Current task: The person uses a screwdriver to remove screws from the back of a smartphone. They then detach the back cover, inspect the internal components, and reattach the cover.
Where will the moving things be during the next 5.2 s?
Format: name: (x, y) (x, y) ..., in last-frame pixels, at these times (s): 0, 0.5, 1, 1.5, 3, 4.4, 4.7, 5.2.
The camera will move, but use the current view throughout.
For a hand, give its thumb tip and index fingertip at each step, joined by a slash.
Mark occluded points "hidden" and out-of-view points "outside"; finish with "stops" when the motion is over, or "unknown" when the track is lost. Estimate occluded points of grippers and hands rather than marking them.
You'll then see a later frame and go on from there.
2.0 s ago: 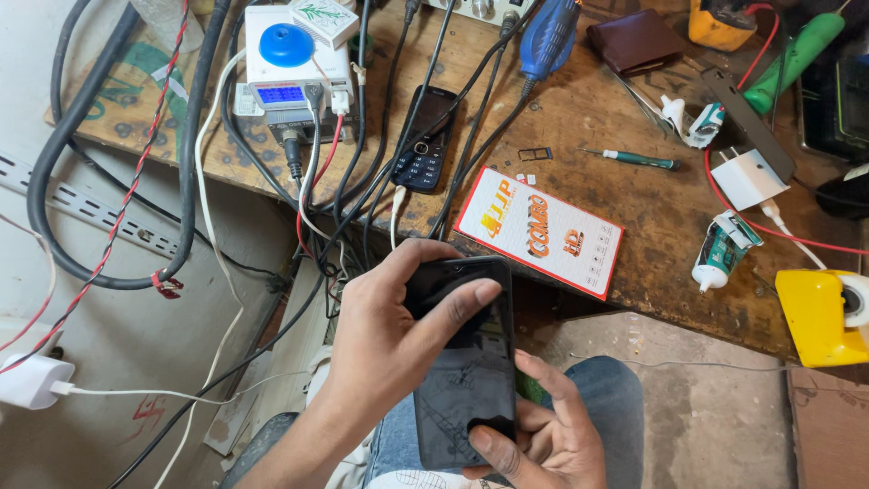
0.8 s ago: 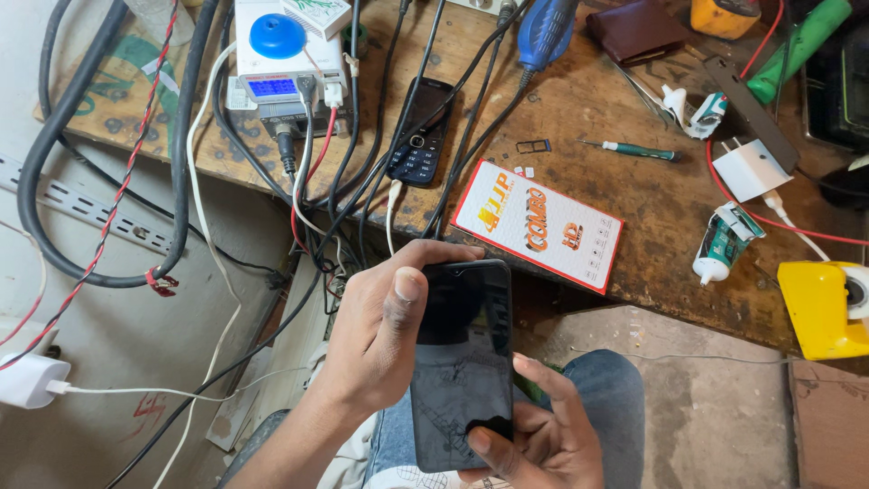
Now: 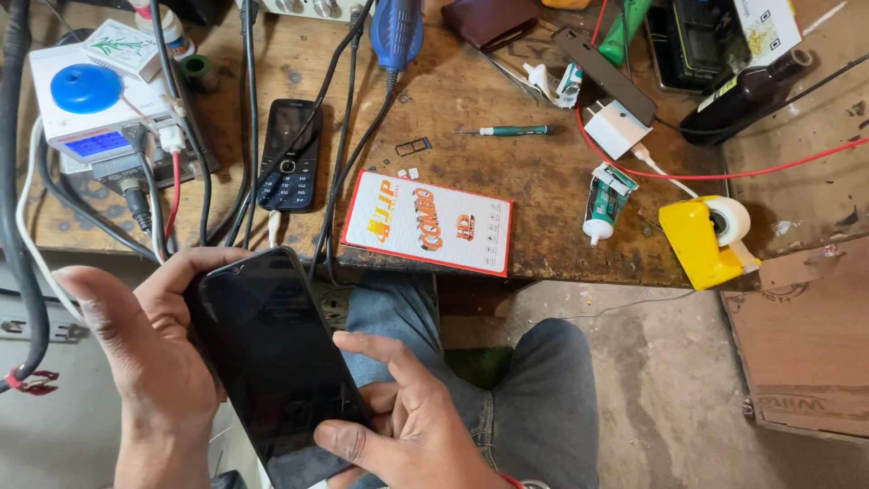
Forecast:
black smartphone with exposed battery: (278, 367) (304, 376) (313, 387) (313, 388) (381, 364) (379, 364) (365, 372) (346, 375)
left hand: (68, 285)/(246, 267) (124, 293)/(278, 278) (139, 301)/(294, 284) (135, 305)/(296, 285) (291, 367)/(297, 311) (200, 327)/(226, 279) (198, 332)/(227, 286) (220, 333)/(237, 267)
right hand: (330, 431)/(340, 339) (349, 438)/(364, 346) (353, 435)/(374, 348) (352, 439)/(376, 346) (490, 403)/(496, 372) (522, 428)/(536, 390) (497, 439)/(517, 399) (448, 449)/(462, 418)

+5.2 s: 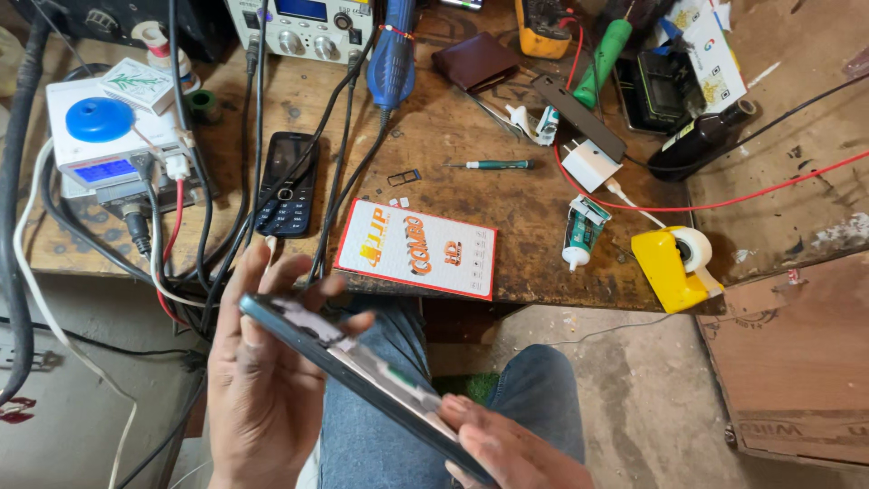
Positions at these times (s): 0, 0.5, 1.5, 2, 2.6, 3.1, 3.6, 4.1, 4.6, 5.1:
black smartphone with exposed battery: (367, 380) (379, 327) (354, 319) (339, 320) (349, 320) (393, 296) (430, 228) (435, 272) (379, 332) (343, 358)
dark phone back cover: (578, 117) (578, 117) (578, 117) (578, 117) (578, 117) (578, 117) (580, 110) (667, 122) (573, 304) (517, 375)
flat white and red combo box: (417, 249) (417, 249) (417, 249) (414, 235) (442, 224) (450, 233) stops
left hand: (256, 334)/(272, 275) (390, 337)/(401, 318) (359, 329)/(358, 299) (338, 318)/(342, 293) (351, 320)/(351, 294) (396, 292)/(395, 267) (437, 241)/(418, 219) (420, 290)/(405, 233) (352, 343)/(366, 276) (318, 379)/(315, 304)
right hand: (458, 458)/(475, 425) (415, 442)/(451, 374) (427, 178)/(427, 166) (406, 276)/(408, 231) (433, 264)/(430, 222) (563, 168)/(585, 149) (578, 137)/(590, 124) (696, 152)/(695, 121) (677, 320)/(513, 272) (612, 384)/(491, 306)

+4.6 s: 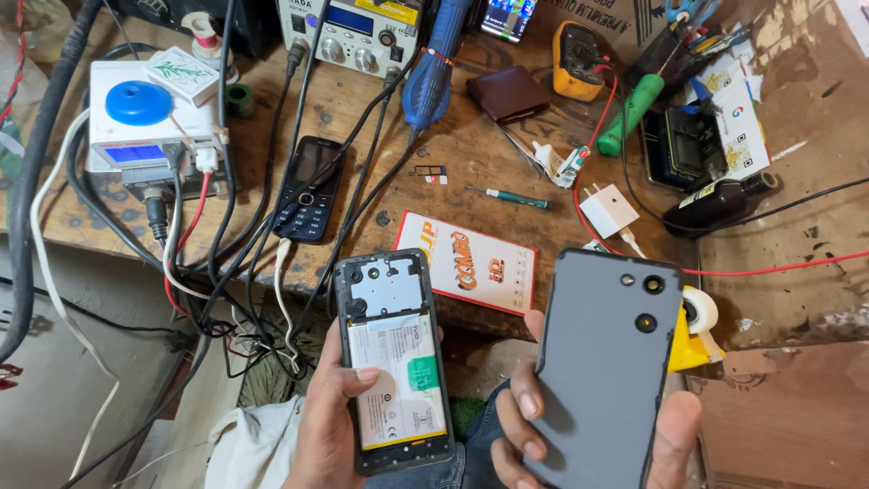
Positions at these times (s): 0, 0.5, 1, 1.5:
black smartphone with exposed battery: (394, 361) (350, 380) (417, 328) (470, 251)
dark phone back cover: (602, 369) (536, 436) stops
left hand: (368, 370)/(386, 300) (324, 400)/(328, 319) (403, 340)/(394, 281) (470, 261)/(438, 220)
right hand: (709, 405)/(540, 324) (636, 460)/(515, 356) (545, 484)/(505, 380) (545, 458)/(597, 405)

